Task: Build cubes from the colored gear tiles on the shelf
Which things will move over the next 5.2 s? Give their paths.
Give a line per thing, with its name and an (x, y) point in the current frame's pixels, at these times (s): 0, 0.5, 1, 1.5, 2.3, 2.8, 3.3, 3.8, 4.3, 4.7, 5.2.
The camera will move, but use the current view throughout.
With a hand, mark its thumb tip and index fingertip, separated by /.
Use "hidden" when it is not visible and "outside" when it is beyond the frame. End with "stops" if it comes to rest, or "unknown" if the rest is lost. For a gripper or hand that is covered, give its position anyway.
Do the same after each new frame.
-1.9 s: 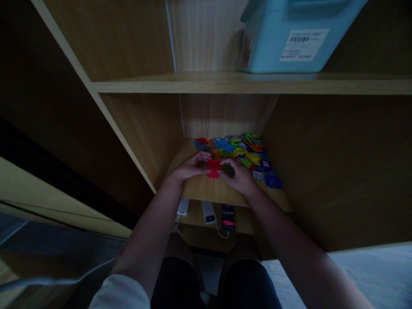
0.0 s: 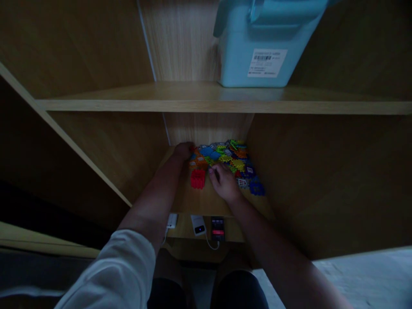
red gear tile: (191, 148) (192, 149) (192, 152) (193, 154) (212, 160) (219, 166) (211, 169) (207, 169) (203, 165) (202, 167) (199, 171)
red gear tile: hidden hidden hidden (191, 155) (187, 151) (185, 157) (191, 156) (198, 161) (193, 155) (194, 157) (179, 154)
right hand: (210, 170)/(210, 174) (211, 170)/(210, 175) (214, 168)/(213, 172) (212, 170)/(207, 165) (216, 169)/(212, 164) (220, 167)/(221, 166) (217, 173)/(209, 167) (214, 174)/(209, 172) (211, 175)/(211, 168) (209, 176)/(210, 171) (203, 179)/(208, 172)

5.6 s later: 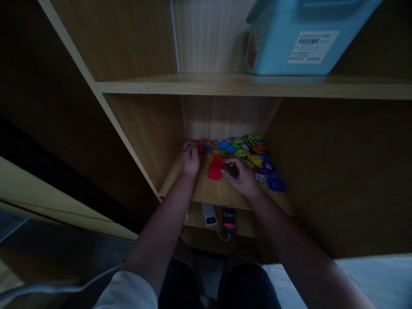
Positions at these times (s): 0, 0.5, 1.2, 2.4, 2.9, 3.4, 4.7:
red gear tile: (198, 146) (200, 146) (200, 147) (199, 146) (200, 144) (202, 142) (215, 167)
left hand: (193, 143)/(201, 144) (195, 144)/(202, 144) (195, 144)/(202, 144) (196, 144)/(203, 144) (200, 143)/(199, 141) (201, 142)/(199, 141) (207, 166)/(206, 168)
right hand: (222, 171)/(225, 164) (221, 172)/(225, 165) (222, 174)/(225, 163) (221, 174)/(224, 164) (223, 171)/(226, 163) (228, 166)/(229, 161) (219, 179)/(216, 173)

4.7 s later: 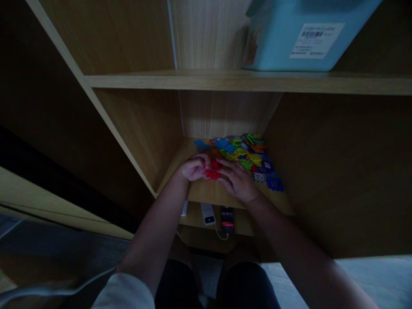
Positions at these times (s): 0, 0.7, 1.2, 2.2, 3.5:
left hand: (205, 165)/(204, 167) (206, 152)/(206, 153) (212, 180)/(214, 159) (214, 182)/(214, 166) (194, 147)/(200, 160)
right hand: (218, 178)/(214, 172) (220, 170)/(224, 162) (219, 171)/(223, 163) (228, 165)/(227, 160) (213, 145)/(212, 142)

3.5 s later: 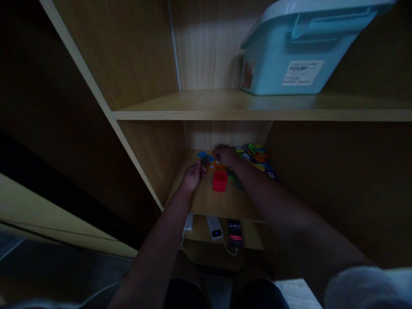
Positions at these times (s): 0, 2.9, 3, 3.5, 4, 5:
red gear tile: hidden (216, 152) (216, 152) (224, 131) (242, 158) (228, 167)
left hand: (200, 160)/(206, 172) (204, 162)/(208, 174) (203, 162)/(208, 175) (203, 161)/(207, 174) (202, 161)/(206, 172) (218, 181)/(225, 170)
right hand: (217, 156)/(215, 153) (217, 155)/(218, 153) (217, 155)/(218, 153) (227, 131)/(227, 132) (246, 159)/(248, 155) (236, 170)/(233, 164)

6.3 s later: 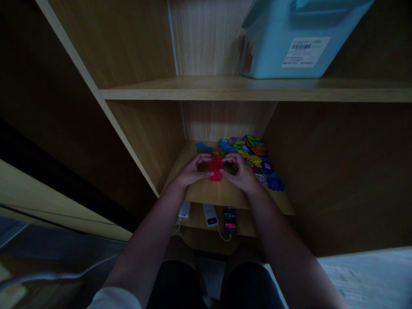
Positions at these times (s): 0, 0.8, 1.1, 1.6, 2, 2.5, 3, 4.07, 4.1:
left hand: (213, 175)/(212, 157) (214, 174)/(212, 158) (213, 173)/(211, 158) (204, 158)/(205, 156) stops
right hand: (220, 171)/(226, 158) (221, 171)/(224, 161) (229, 162)/(230, 158) (243, 163)/(239, 161) (234, 163)/(234, 160) (236, 163)/(238, 160) (237, 162)/(243, 163) (244, 157)/(246, 159) (244, 158)/(245, 159)

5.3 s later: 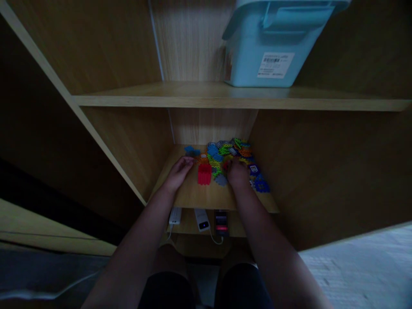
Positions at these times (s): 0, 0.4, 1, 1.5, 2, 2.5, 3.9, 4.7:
red gear tile: (225, 163) (226, 159) (223, 156) (257, 157) (257, 160) (250, 159) (226, 155) (213, 164)
dark blue gear tile: hidden hidden (218, 147) (253, 148) (250, 151) (243, 156) hidden hidden
left hand: (193, 162)/(194, 161) (193, 161)/(193, 161) (191, 159)/(191, 160) (191, 160)/(191, 161) (191, 160)/(191, 161) (191, 160)/(191, 161) (192, 160)/(191, 161) (209, 178)/(202, 161)
right hand: (230, 162)/(232, 162) (230, 157)/(228, 158) (225, 161)/(224, 160) (253, 156)/(255, 156) (251, 154)/(251, 155) (245, 154)/(245, 155) (226, 158)/(226, 156) (220, 167)/(215, 167)

